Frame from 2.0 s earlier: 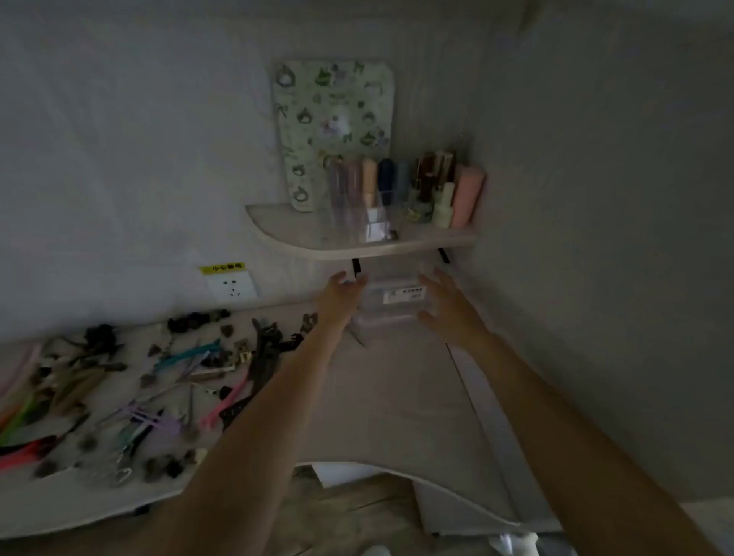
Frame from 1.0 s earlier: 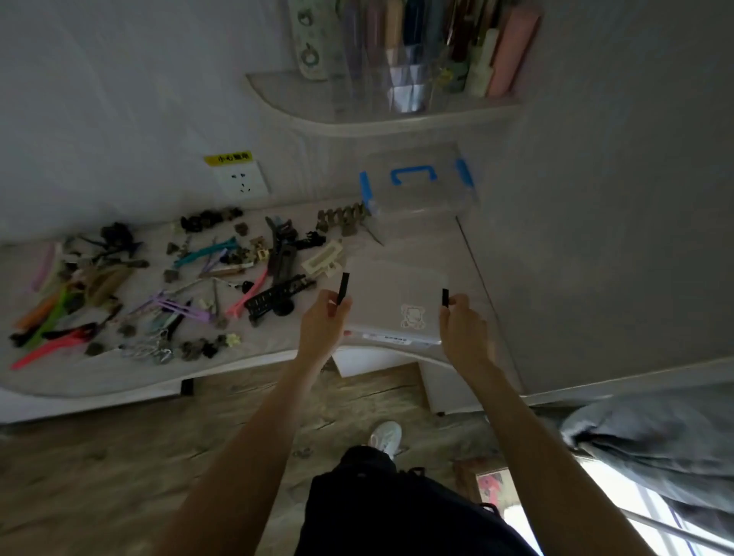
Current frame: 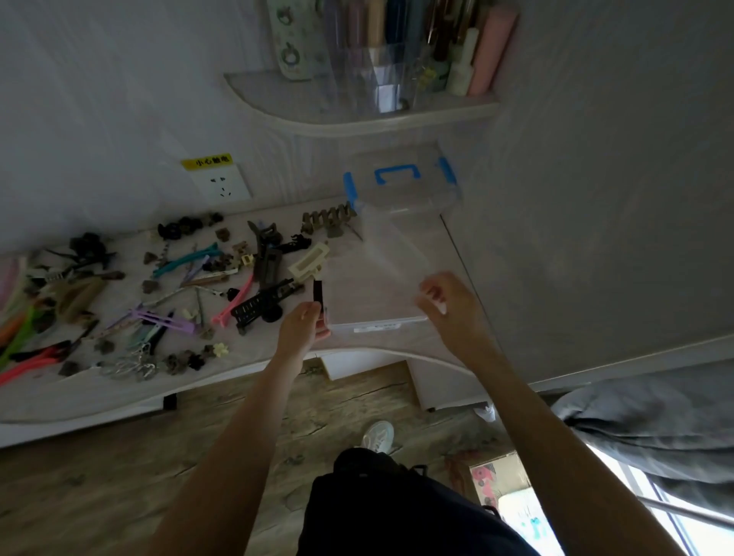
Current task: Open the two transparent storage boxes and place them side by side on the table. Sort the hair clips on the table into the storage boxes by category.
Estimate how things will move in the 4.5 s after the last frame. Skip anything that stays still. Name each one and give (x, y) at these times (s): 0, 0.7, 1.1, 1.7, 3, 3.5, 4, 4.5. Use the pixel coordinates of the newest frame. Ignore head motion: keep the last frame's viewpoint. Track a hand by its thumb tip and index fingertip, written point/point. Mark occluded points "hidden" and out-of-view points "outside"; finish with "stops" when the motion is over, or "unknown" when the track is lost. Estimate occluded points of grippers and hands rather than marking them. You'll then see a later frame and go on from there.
clear storage box with black latches: (376, 298) (420, 293) stops
clear storage box with blue handle: (400, 187) (400, 187) (400, 187) (371, 213) (387, 208) stops
large black claw clip: (264, 304) (264, 304) (264, 304) (264, 304) (264, 304) (264, 304) (264, 304) (279, 298)
left hand: (318, 303)/(327, 310) (383, 285)/(365, 274) (363, 196)/(340, 193) (327, 215)/(321, 217) (345, 216)/(344, 221) (348, 227)/(339, 215) (250, 328)/(230, 303) (262, 312)/(258, 277)
right hand: (417, 297)/(420, 291) (468, 278)/(459, 258) (417, 229)/(417, 196) (435, 209)/(437, 203) (462, 210)/(484, 166) (448, 226)/(456, 196) (327, 322)/(317, 292) (270, 325)/(312, 263)

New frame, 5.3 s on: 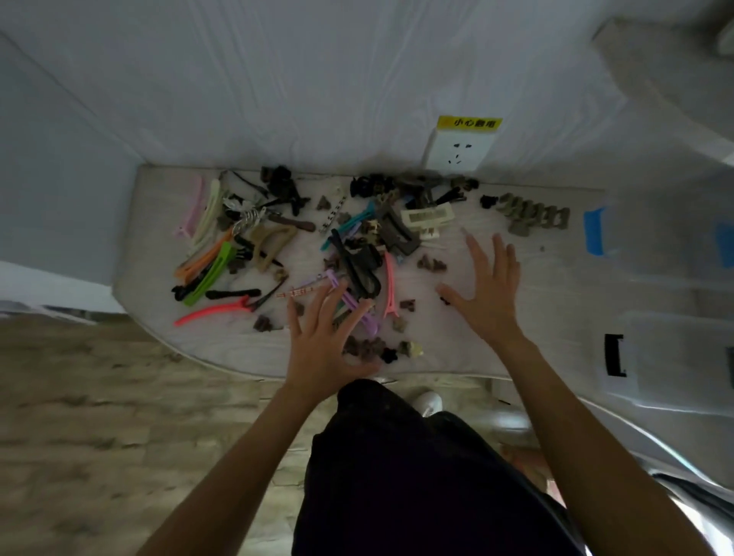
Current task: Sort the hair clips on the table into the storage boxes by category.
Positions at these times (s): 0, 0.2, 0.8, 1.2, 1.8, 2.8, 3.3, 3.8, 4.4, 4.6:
large black claw clip: (358, 266) (358, 266) (356, 206) (357, 214) (358, 226) (659, 235) (628, 248) (617, 256) (608, 250) (608, 250)
olive wavy claw clip: (532, 213) (532, 213) (532, 213) (509, 215) (475, 244) (703, 235) (666, 239) (654, 247) (640, 257) (636, 260)
long coral pink hair clip: (390, 285) (390, 285) (402, 252) (411, 256) stops
long purple hair clip: (353, 303) (353, 299) (364, 253) (352, 254) stops
left hand: (381, 357)/(365, 302) (380, 350)/(362, 299) (360, 247)/(344, 231) (380, 222)/(369, 179) (353, 233)/(356, 200) (672, 233)/(642, 211) (617, 242)/(609, 198) (610, 254)/(604, 207) (560, 234)/(559, 202) (422, 229)/(419, 201)
right hand: (435, 281)/(473, 236) (399, 337)/(425, 256) (421, 259)/(430, 233) (514, 235)/(516, 198) (454, 270)/(464, 238) (702, 235)/(707, 224) (677, 225)/(681, 219) (614, 259)/(621, 215) (631, 230)/(618, 205) (502, 227)/(488, 200)

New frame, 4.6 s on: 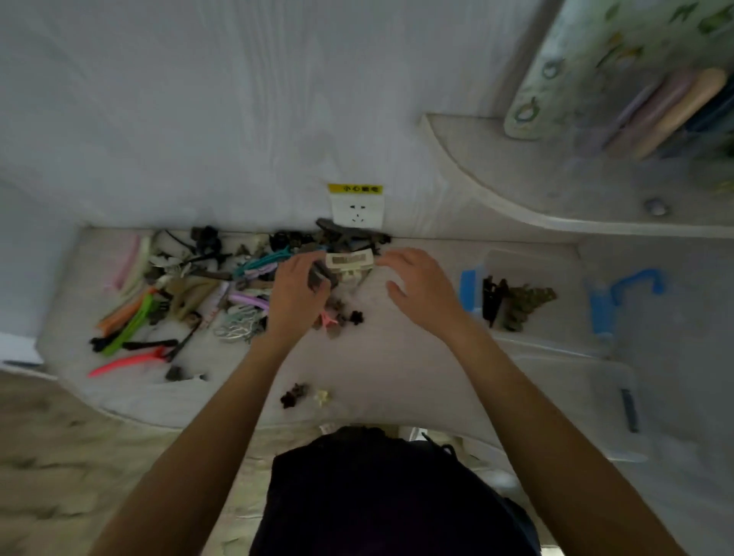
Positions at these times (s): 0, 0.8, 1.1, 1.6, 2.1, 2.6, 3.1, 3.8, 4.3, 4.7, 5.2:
cream rectangular claw clip: (350, 260) (433, 273) (583, 319) (571, 300) (525, 297) stops
dark gray rectangular claw clip: (322, 273) (355, 247) (529, 290) (541, 305) (551, 318) (551, 318) (551, 318) (551, 318) hidden hidden hidden
long gray-brown claw clip: (347, 234) (347, 234) (347, 234) (347, 234) (347, 234) (356, 247) (206, 267) (204, 293) (443, 300) (564, 310) hidden
silver metal claw clip: (239, 324) (239, 324) (239, 324) (239, 324) (239, 324) (239, 324) (239, 324) (278, 313) (529, 318) (621, 315) (550, 312)
left hand: (324, 281)/(322, 256) (358, 257)/(348, 238) (547, 290)/(529, 251) (508, 298)/(509, 276) (391, 272)/(394, 256) (348, 262)/(345, 236) (222, 282)/(207, 278) (213, 300)/(200, 295) (456, 306)/(443, 282) (583, 309)/(556, 284) (407, 324)/(406, 300)
right hand: (391, 278)/(379, 255) (443, 268)/(437, 266) (597, 311)/(598, 307) (583, 290)/(597, 287) (422, 287)/(423, 273) (362, 316)/(360, 295) (283, 326)/(269, 300) (269, 325)/(277, 286) (537, 317)/(535, 311) (604, 305)/(627, 306) (497, 325)/(499, 306)

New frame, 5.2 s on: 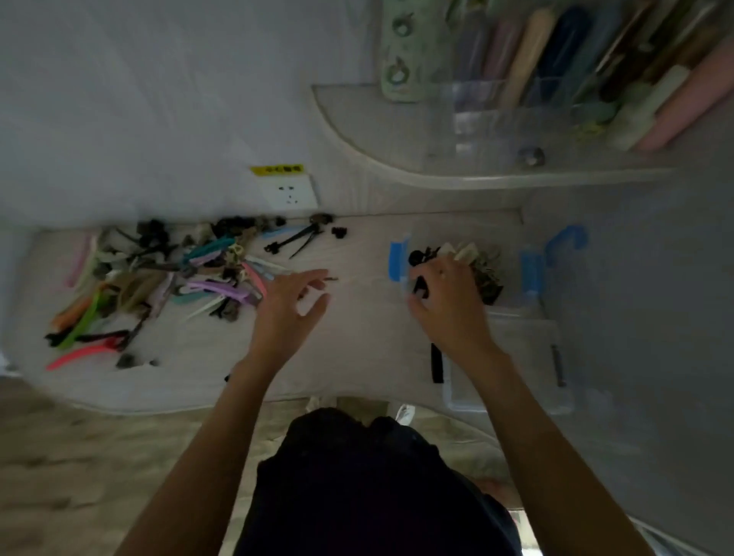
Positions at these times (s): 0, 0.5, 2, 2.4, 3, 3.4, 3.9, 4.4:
long coral pink hair clip: (255, 279) (255, 279) (254, 256) (263, 260) (235, 280) (256, 259) (361, 291) (482, 364)
long purple hair clip: (218, 289) (218, 289) (224, 289) (221, 291) (214, 289) (218, 279) (230, 259) (416, 321)
small black flower clip: hidden (242, 363) hidden (195, 316) stops
left hand: (327, 295)/(326, 272) (257, 361)/(251, 340) (204, 295)/(200, 274) (203, 296)/(197, 280) (195, 293)/(195, 283) (192, 278)/(198, 271) (213, 275)/(218, 276) (394, 326)/(394, 342)
right hand: (412, 290)/(415, 271) (302, 307)/(297, 275) (266, 266)/(272, 252) (276, 257)/(284, 249) (242, 283)/(255, 269) (253, 266)/(262, 268) (334, 299)/(328, 304) (481, 374)/(489, 371)

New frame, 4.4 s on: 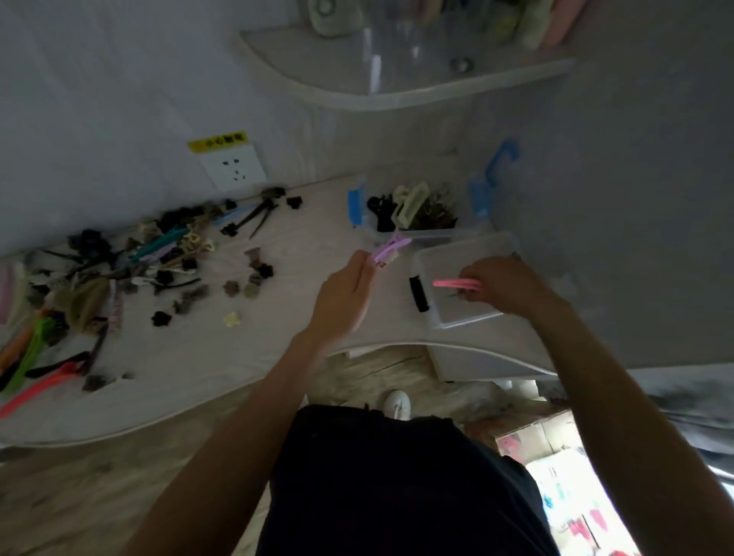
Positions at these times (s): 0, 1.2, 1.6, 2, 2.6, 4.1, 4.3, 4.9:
long coral pink hair clip: (456, 284) (422, 291) stops
long purple hair clip: (390, 251) hidden hidden hidden (407, 272) stops
bunch of black and light blue hair clips: (247, 217) (247, 217) (247, 217) (247, 217) (251, 224) (215, 232) (199, 229) (199, 262)
bunch of thin black and beige hair clips: hidden hidden hidden (176, 279) (182, 282) (196, 263) (161, 263) (159, 272)
left hand: (371, 259)/(374, 275) (396, 290)/(393, 276) (303, 274)/(307, 257) (162, 291)/(159, 263) (177, 295)/(171, 282) (179, 279)/(177, 270) (136, 248)/(135, 247) (147, 281)/(146, 261)
right hand: (458, 292)/(463, 288) (444, 312)/(442, 299) (382, 283)/(364, 274) (259, 229)/(237, 211) (269, 225)/(271, 219) (219, 232)/(223, 229) (199, 230)/(208, 230) (201, 255)/(213, 249)

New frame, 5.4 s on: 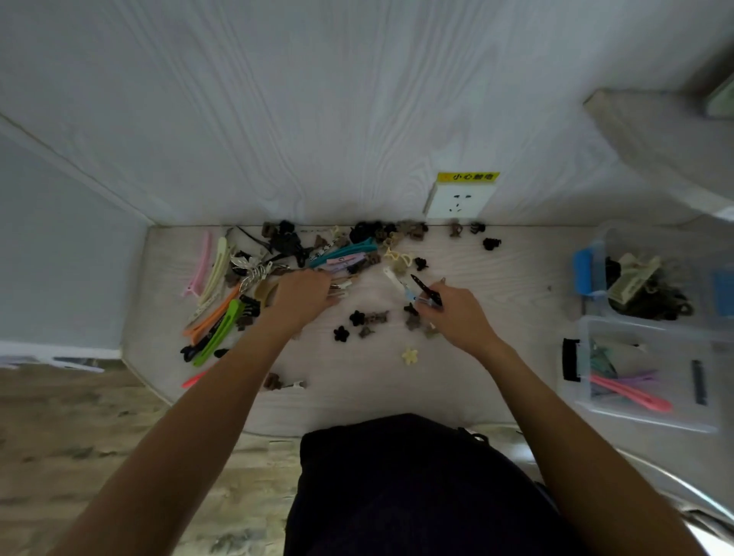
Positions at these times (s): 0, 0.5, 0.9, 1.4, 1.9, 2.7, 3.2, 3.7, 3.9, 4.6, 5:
bunch of black and light blue hair clips: (420, 291) (608, 311) (632, 365) (719, 370) (612, 352) stops
bunch of thin black and beige hair clips: (341, 285) (391, 273) (563, 331) (641, 381) hidden hidden hidden hidden hidden hidden hidden
long teal hair clip: (343, 252) (343, 252) (343, 252) (343, 252) (343, 252) (343, 252) (347, 267) (349, 259) (350, 258) (326, 271) (279, 347)
lilac patterned hair clip: (300, 305) (300, 305) (300, 305) (300, 305) (300, 305) (300, 305) (318, 301) (328, 302) (327, 301) (264, 293) (236, 332)
left hand: (343, 292)/(323, 275) (401, 271)/(391, 288) (564, 343)/(545, 353) (653, 388)/(632, 351) (556, 351)/(571, 337) (310, 329)/(288, 310) (305, 307)/(303, 297) (305, 310)/(307, 304) (320, 308)/(307, 298) (256, 313)/(260, 318) (216, 355)/(221, 354)
right hand: (415, 300)/(421, 301) (588, 328)/(590, 328) (641, 377)/(640, 369) (723, 381)/(723, 387) (637, 364)/(627, 347) (355, 276)/(346, 255) (353, 269)/(362, 256) (355, 266)/(361, 256) (357, 266)/(362, 255) (335, 272)/(334, 265) (284, 347)/(278, 332)

